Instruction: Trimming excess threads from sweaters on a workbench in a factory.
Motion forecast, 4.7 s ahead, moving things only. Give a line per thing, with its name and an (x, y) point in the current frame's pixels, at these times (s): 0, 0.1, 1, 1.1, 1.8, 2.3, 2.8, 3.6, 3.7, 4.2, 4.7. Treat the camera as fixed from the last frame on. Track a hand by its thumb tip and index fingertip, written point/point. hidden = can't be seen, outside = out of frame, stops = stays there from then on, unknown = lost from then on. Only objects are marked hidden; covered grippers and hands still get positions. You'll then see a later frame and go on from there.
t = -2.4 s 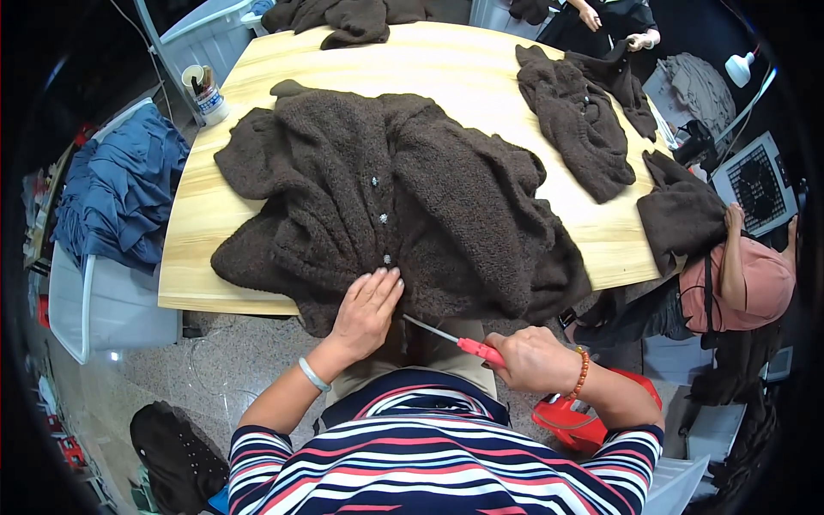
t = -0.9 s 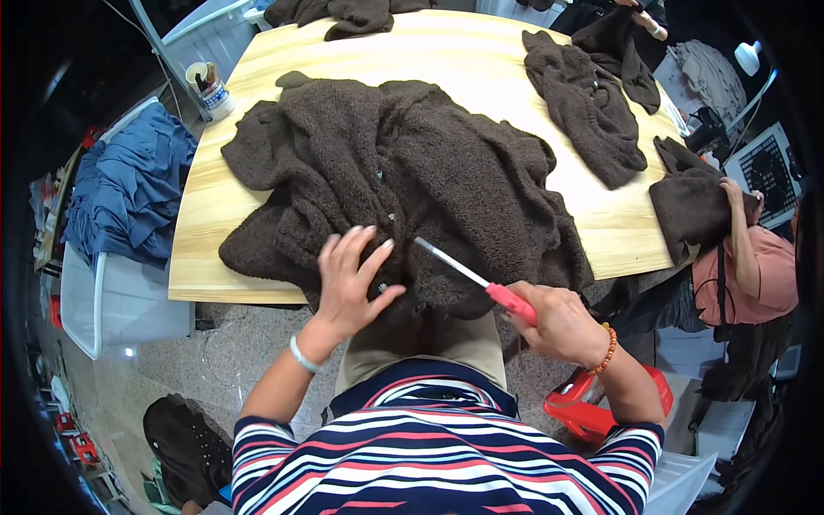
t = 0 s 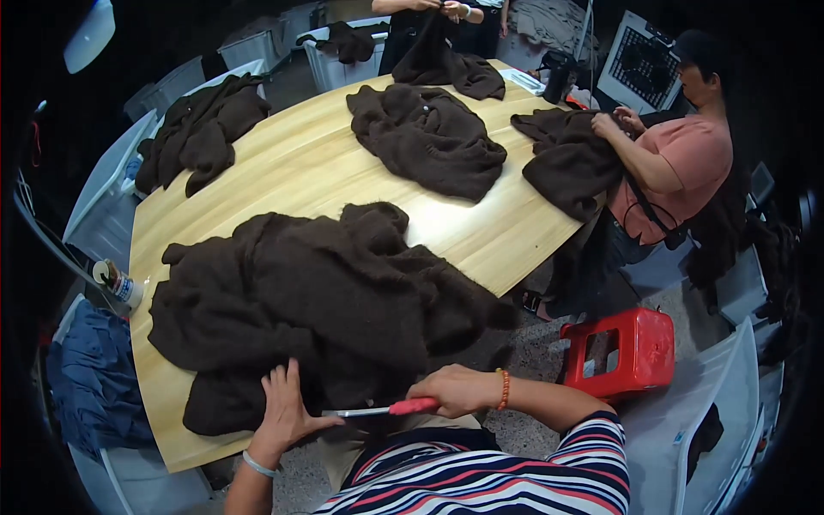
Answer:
red-handled air blow gun: (404, 407) (425, 397) (450, 387) (433, 393) (414, 370) (398, 350) (475, 172) (367, 56) (276, 76) (442, 234) (450, 227)
dark brown buttoned sweater: (315, 309) (315, 309) (312, 325) (293, 314) (152, 218) (325, 306) (229, 338) stops
dark brown buttoned sweater: (427, 139) (427, 139) (427, 139) (427, 139) (427, 139) (427, 139) (427, 139) (400, 135) (355, 185) (362, 285) (357, 294)
left hand: (332, 415)/(289, 359) (316, 397)/(289, 355) (233, 338)/(243, 310) (182, 313)/(193, 280) unknown
right hand: (435, 409)/(412, 400) (453, 402)/(428, 391) (467, 390)/(449, 380) (456, 398)/(437, 389) (295, 206)/(282, 156) (428, 352)/(402, 340) (480, 191)/(476, 163) (375, 105)/(383, 97) (296, 134)/(305, 125) (445, 262)/(435, 239) (458, 249)/(447, 221)

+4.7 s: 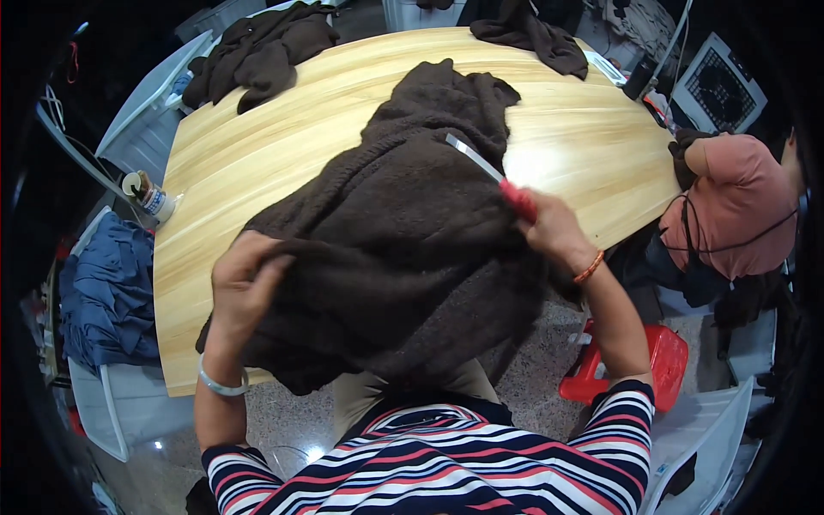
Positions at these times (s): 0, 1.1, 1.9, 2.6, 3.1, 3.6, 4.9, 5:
red-handled air blow gun: (515, 196) (479, 245) (511, 325) (489, 340) (418, 354) (413, 360) (570, 222) (573, 211)
dark brown buttoned sweater: (406, 245) (399, 240) (416, 229) (396, 237) (380, 243) (386, 241) (424, 189) (422, 172)
left hand: (283, 262)/(285, 245) (339, 318)/(329, 296) (397, 276)/(395, 271) (338, 325)/(330, 310) (306, 298)/(320, 296) (300, 282)/(318, 276) (356, 31)/(368, 32) (255, 60)/(269, 28)
right hand: (519, 220)/(513, 189) (478, 268)/(469, 237) (523, 342)/(518, 318) (498, 359)/(484, 333) (432, 367)/(439, 347) (428, 372)/(435, 352) (560, 237)/(562, 214) (560, 223)/(562, 197)

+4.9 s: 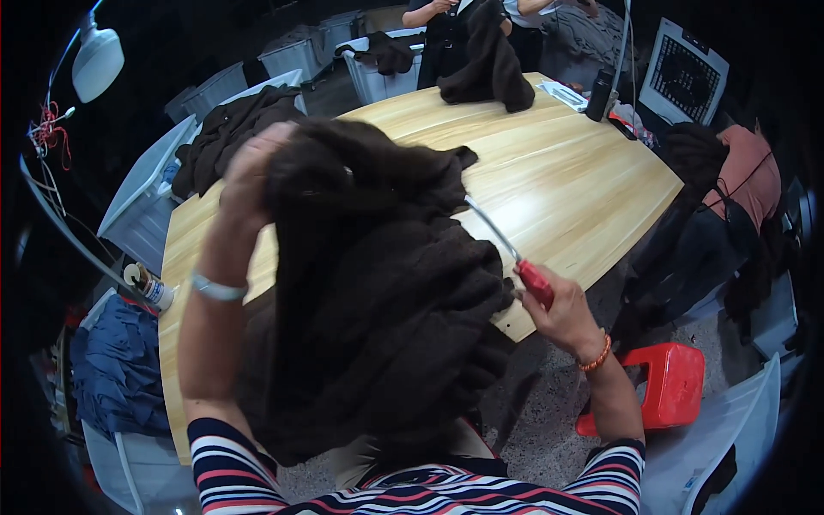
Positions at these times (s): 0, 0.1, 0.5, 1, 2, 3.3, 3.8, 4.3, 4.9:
red-handled air blow gun: (530, 279) (530, 268) (436, 276) (431, 340) (379, 411) (377, 451) (365, 446) (359, 462) (352, 371)
dark brown buttoned sweater: (257, 341) (257, 341) (257, 341) (257, 341) (257, 341) (257, 341) (257, 341) (257, 341) (281, 295)
dark brown buttoned sweater: (373, 277) (350, 272) (334, 338) (342, 331) (332, 342) (339, 341) (368, 324) (384, 322) (392, 293)
pile of dark brown sweaters: (220, 415) (220, 415) (220, 415) (220, 415) (220, 415) (220, 415) (220, 415) (220, 415) (254, 344)
left hand: (285, 142)/(297, 139) (200, 191)/(209, 157) (228, 371)/(223, 358) (310, 291)/(308, 282) (303, 367)/(304, 359) (306, 421)/(296, 414) (287, 396)/(275, 386) (296, 404)/(244, 370) (342, 342)/(329, 293)
right hand: (522, 297)/(521, 273) (517, 284)/(516, 257) (431, 298)/(430, 267) (446, 358)/(434, 332) (397, 409)/(404, 391) (393, 454)/(396, 438) (384, 450)/(388, 436) (380, 469)/(372, 457) (363, 382)/(359, 354)

